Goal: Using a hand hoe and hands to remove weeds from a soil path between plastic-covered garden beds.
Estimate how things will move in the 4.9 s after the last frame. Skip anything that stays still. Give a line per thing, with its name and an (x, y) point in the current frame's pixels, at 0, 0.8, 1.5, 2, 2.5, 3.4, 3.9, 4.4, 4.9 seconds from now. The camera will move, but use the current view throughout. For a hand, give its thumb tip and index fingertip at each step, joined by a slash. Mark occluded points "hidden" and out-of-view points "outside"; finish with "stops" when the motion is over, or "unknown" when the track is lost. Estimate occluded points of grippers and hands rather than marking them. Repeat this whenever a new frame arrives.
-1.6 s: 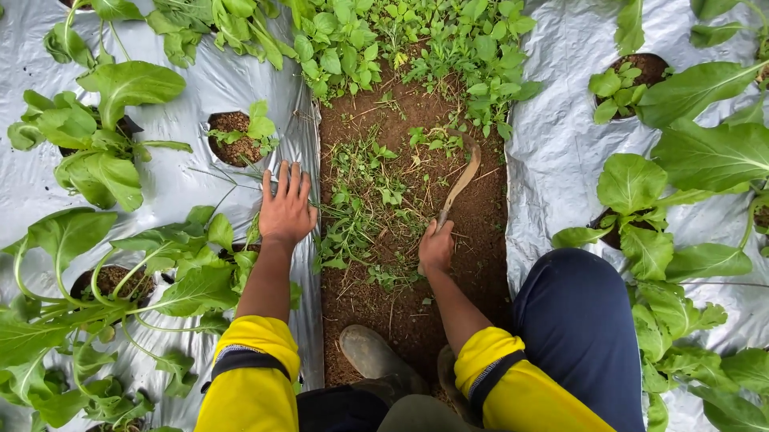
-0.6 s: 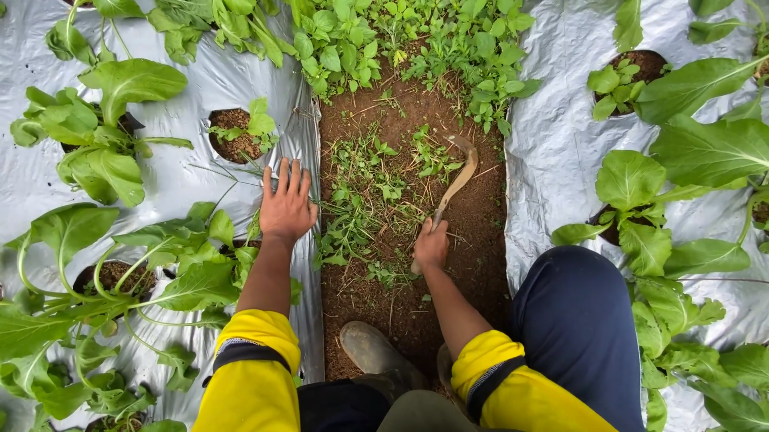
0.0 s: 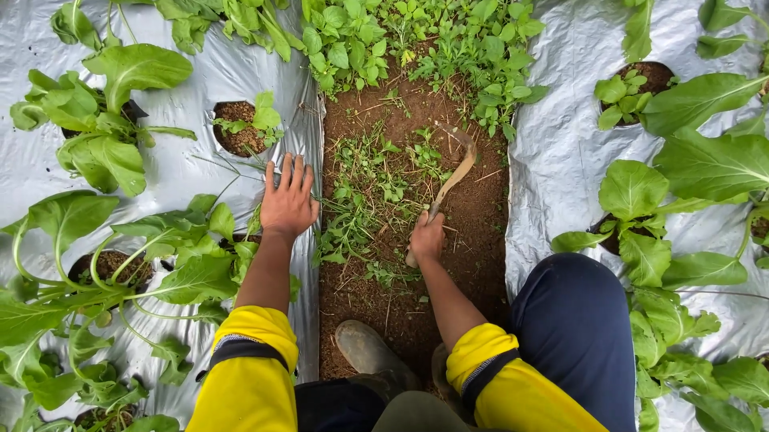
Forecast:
curved hand hoe (sickle) with wooden handle: (449, 184) (420, 188) (390, 182) (427, 184) (427, 189) (394, 218) (400, 177) (403, 156) (435, 216)
left hand: (311, 200)/(308, 169) (311, 199)/(308, 167) (311, 200)/(308, 168) (311, 201)/(308, 169) (311, 200)/(309, 168) (314, 199)/(310, 169) (313, 196)/(310, 168) (314, 196)/(312, 167) (313, 216)/(312, 188)
right hand: (426, 213)/(426, 221) (398, 224)/(399, 232) (379, 220)/(382, 225) (409, 220)/(409, 227) (404, 222)/(405, 229) (386, 263)/(390, 263) (393, 216)/(399, 213) (400, 195)/(415, 181) (444, 219)/(469, 229)

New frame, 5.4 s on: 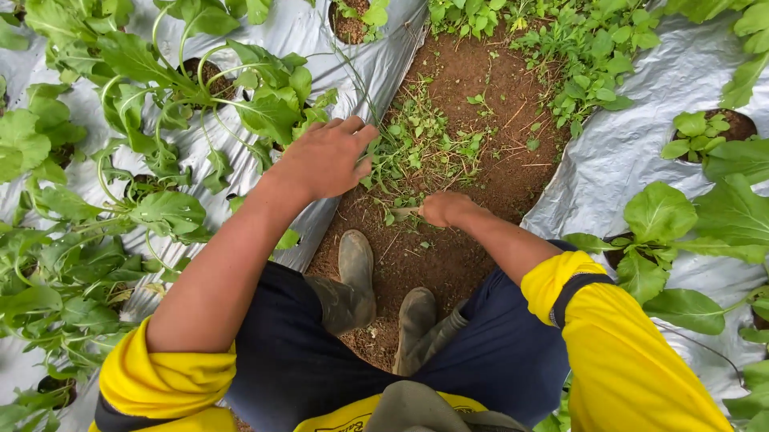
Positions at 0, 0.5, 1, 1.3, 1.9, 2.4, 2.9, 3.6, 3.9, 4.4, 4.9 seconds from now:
curved hand hoe (sickle) with wooden handle: (406, 211) (461, 151) (442, 190) (447, 179) (462, 179) (458, 176) (492, 206) (515, 160) (489, 149) (506, 171) (470, 197)
loose pile of cut weeds: (421, 150) (469, 101) (464, 110) (464, 104) (465, 106) (464, 107) (464, 113) (468, 113) (474, 113) (474, 125) (464, 86)
left hand: (369, 162)/(371, 146) (368, 167)/(368, 145) (359, 162)/(360, 139) (365, 163)/(362, 141) (362, 163)/(362, 140) (363, 164)/(362, 143) (374, 165)/(369, 144) (400, 175)/(395, 149) (430, 179)/(427, 153) (485, 109)/(497, 104) (476, 157)/(484, 152)
right hand: (424, 215)/(440, 223) (473, 162)/(485, 173) (472, 185)/(482, 200) (475, 181)/(485, 194) (484, 177)/(496, 189) (489, 174)/(492, 184) (503, 198)/(517, 200) (526, 161)/(536, 163) (510, 159)/(515, 167) (470, 184)/(471, 194) (449, 204)/(435, 213)

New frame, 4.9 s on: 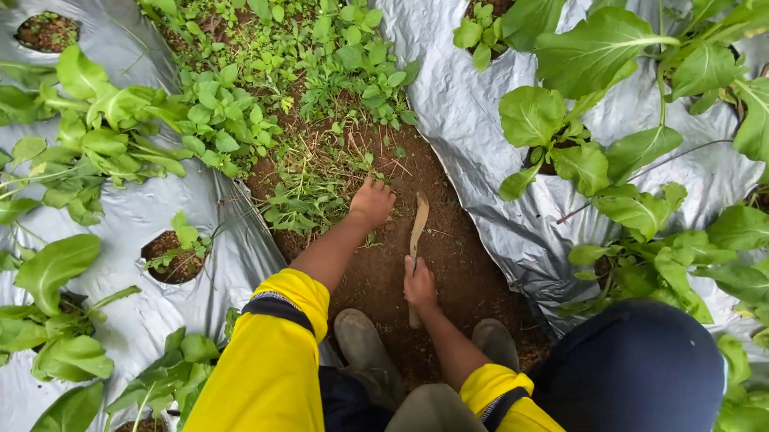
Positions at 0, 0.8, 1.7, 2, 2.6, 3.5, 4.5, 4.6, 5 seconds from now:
curved hand hoe (sickle) with wooden handle: (417, 230) (413, 236) (407, 262) (389, 234) (447, 157) (448, 177) (431, 145) (426, 137) (434, 168)
loose pile of cut weeds: (315, 186) (326, 198) (329, 208) (329, 195) (320, 205) (323, 196) stops
left hand: (385, 213)/(385, 201) (338, 198)/(343, 193) (314, 213)/(305, 166) (303, 199)/(308, 175) (331, 203)/(339, 187) (406, 130)/(404, 97) (376, 146)/(373, 148) stops
right hand: (412, 255)/(412, 270) (400, 259)/(402, 272) (394, 288)/(404, 298) (383, 257)/(387, 270) (481, 189)/(499, 192) (479, 204)/(467, 181) (449, 188)/(441, 157) (445, 181)/(437, 148) (452, 219)/(445, 184)

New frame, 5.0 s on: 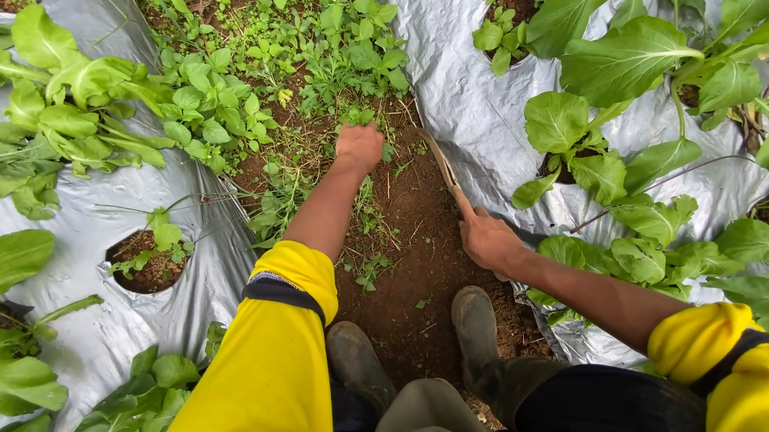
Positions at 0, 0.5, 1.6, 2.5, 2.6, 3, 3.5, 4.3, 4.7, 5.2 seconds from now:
curved hand hoe (sickle) with wooden handle: (446, 170) (453, 163) (463, 172) (441, 93) (440, 83) (437, 67) (421, 82) (428, 149) (405, 115) (408, 144)
weed clump with feathery leaves: (328, 82) (328, 82) (328, 82) (328, 82) (328, 82) (328, 82) (328, 82) (323, 95) (321, 105) (322, 93)
left hand: (371, 145)/(370, 148) (335, 148)/(330, 149) (361, 159)/(362, 150) (373, 141)/(391, 111) (373, 139)/(394, 109) (372, 120)/(394, 89) (365, 124)/(361, 116) (349, 143)/(344, 147) (343, 158)/(342, 163) (332, 164)/(329, 172)
right hand: (464, 225)/(456, 188) (472, 213)/(462, 177) (504, 220)/(474, 186) (478, 165)/(456, 116) (475, 156)/(456, 109) (468, 139)/(453, 93) (451, 146)/(433, 102) (437, 204)/(436, 167) (401, 159)/(409, 125) (409, 193)/(414, 156)

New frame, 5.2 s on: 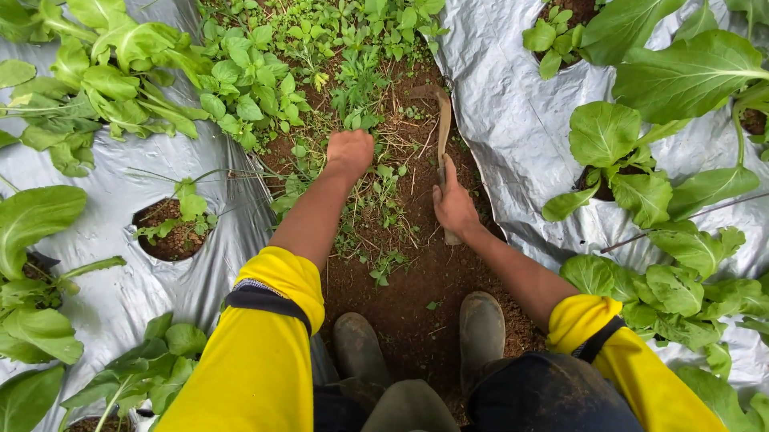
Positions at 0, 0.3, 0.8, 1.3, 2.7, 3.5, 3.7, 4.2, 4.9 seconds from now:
curved hand hoe (sickle) with wooden handle: (442, 142) (440, 160) (429, 192) (445, 141) (422, 132) (428, 131) (421, 175) (449, 149) (478, 68)
weed clump with feathery leaves: (358, 86) (358, 86) (358, 86) (358, 86) (358, 110) (349, 129) (360, 138) hidden hidden
left hand: (362, 154)/(358, 161) (353, 153)/(345, 162) (328, 170)/(330, 170) (368, 139)/(402, 106) (369, 132)/(364, 137) (357, 154)/(353, 159) (349, 159)/(349, 159) (351, 165)/(351, 160) (378, 160)/(367, 134)
right hand: (437, 192)/(447, 154) (432, 212)/(442, 176) (434, 237)/(437, 202) (438, 196)/(449, 157) (420, 168)/(422, 171) (425, 166)/(428, 171) (421, 213)/(421, 216) (441, 192)/(445, 194) (512, 130)/(501, 88)

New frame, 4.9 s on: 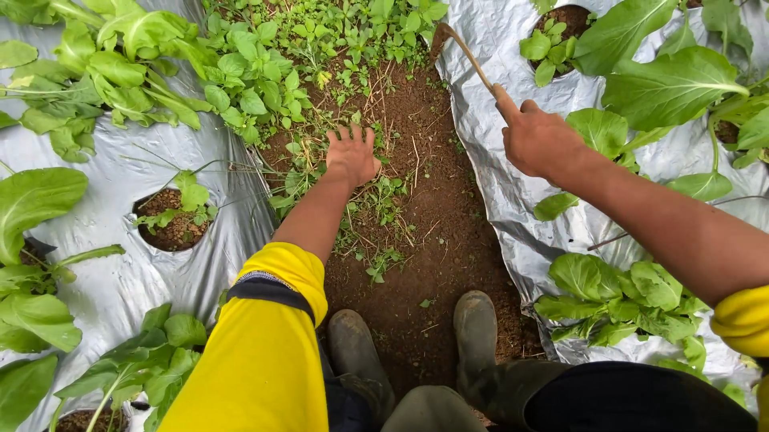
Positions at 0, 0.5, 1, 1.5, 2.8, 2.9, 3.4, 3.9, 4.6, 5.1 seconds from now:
curved hand hoe (sickle) with wooden handle: (479, 72) (465, 128) (462, 103) (459, 89) (450, 129) (451, 131) (455, 132) (458, 94) (462, 142) (452, 123)
left hand: (378, 158)/(367, 132) (380, 168)/(366, 132) (366, 176)/(353, 140) (363, 176)/(350, 142) (357, 162)/(358, 130) (349, 162)/(361, 131) (350, 160)/(356, 155) (353, 166)/(351, 160) (355, 167)/(344, 143) (357, 166)/(338, 146)
right hand: (510, 131)/(500, 92) (491, 183)/(477, 149) (496, 163)/(478, 123) (500, 151)/(480, 114) (478, 182)/(466, 145) (478, 179)/(467, 143) (482, 178)/(469, 143) (471, 154)/(467, 119) (486, 193)/(469, 151) (460, 178)/(463, 139)

